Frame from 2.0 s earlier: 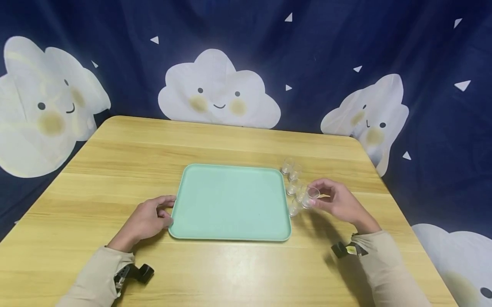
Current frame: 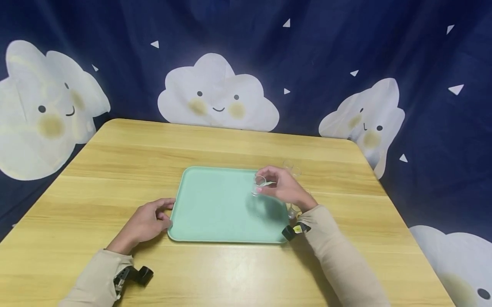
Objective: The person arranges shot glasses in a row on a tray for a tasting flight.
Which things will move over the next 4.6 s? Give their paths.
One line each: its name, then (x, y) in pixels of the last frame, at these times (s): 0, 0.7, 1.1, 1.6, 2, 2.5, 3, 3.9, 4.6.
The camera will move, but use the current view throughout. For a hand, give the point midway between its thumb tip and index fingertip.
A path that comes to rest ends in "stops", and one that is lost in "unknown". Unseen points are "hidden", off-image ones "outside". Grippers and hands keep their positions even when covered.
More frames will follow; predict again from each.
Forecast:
clear shot glass: (258, 185) (242, 185) (235, 185) (226, 187) (214, 189) (203, 192) (194, 195) (189, 197) (190, 199)
right hand: (255, 184) (238, 183) (230, 184) (220, 187) (209, 188) (197, 190) (188, 194) stops

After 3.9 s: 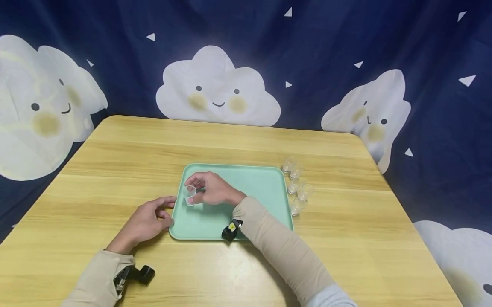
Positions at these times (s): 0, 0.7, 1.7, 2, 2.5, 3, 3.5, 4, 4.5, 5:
clear shot glass: (304, 193) (304, 193) (304, 193) (304, 193) (304, 193) (304, 193) (306, 193) (307, 193) (310, 189) (313, 187)
right hand: (184, 195) (187, 194) (253, 168) (280, 167) (307, 175) (307, 187) (304, 192) (304, 192) (307, 189) (310, 185)

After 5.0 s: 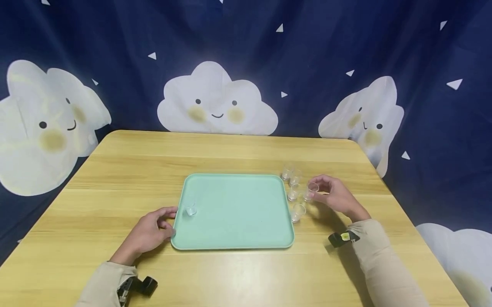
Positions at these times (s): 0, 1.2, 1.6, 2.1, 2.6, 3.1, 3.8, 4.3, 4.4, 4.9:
clear shot glass: (311, 191) (307, 181) (297, 179) (282, 179) (267, 179) (252, 183) (235, 189) (225, 194) (223, 194) (216, 198)
right hand: (308, 190) (305, 180) (295, 179) (279, 178) (263, 178) (247, 183) (230, 188) (220, 193) (218, 194) (211, 198)

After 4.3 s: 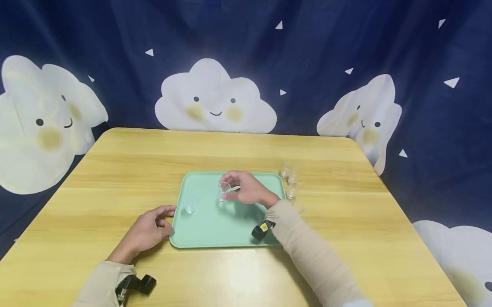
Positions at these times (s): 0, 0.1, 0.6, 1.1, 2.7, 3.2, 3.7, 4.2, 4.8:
clear shot glass: (224, 192) (222, 192) (215, 196) (210, 200) (205, 202) stops
right hand: (219, 191) (217, 192) (210, 196) (205, 200) (202, 201) (226, 188) (262, 177) (286, 183) (293, 202)

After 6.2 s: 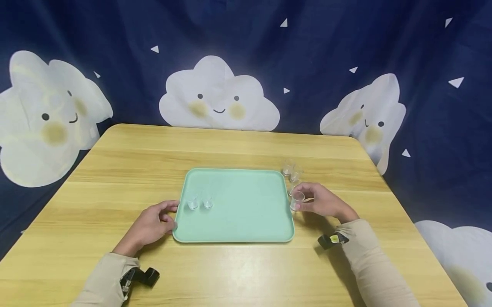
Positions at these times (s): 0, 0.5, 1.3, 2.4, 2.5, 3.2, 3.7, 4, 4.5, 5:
clear shot glass: (297, 200) (292, 195) (288, 190) (265, 184) (263, 185) (248, 187) (239, 188) (235, 191) (228, 194) (225, 195)
right hand: (292, 203) (288, 196) (283, 190) (260, 185) (258, 185) (242, 187) (234, 189) (229, 192) (223, 195) (220, 196)

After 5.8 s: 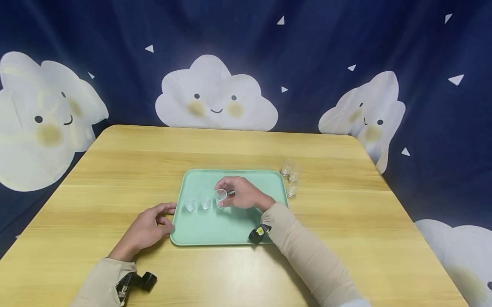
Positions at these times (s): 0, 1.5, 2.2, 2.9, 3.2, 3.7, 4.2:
right hand: (215, 197) (259, 168) (289, 165) (301, 178) (296, 184) (291, 189) (291, 187)

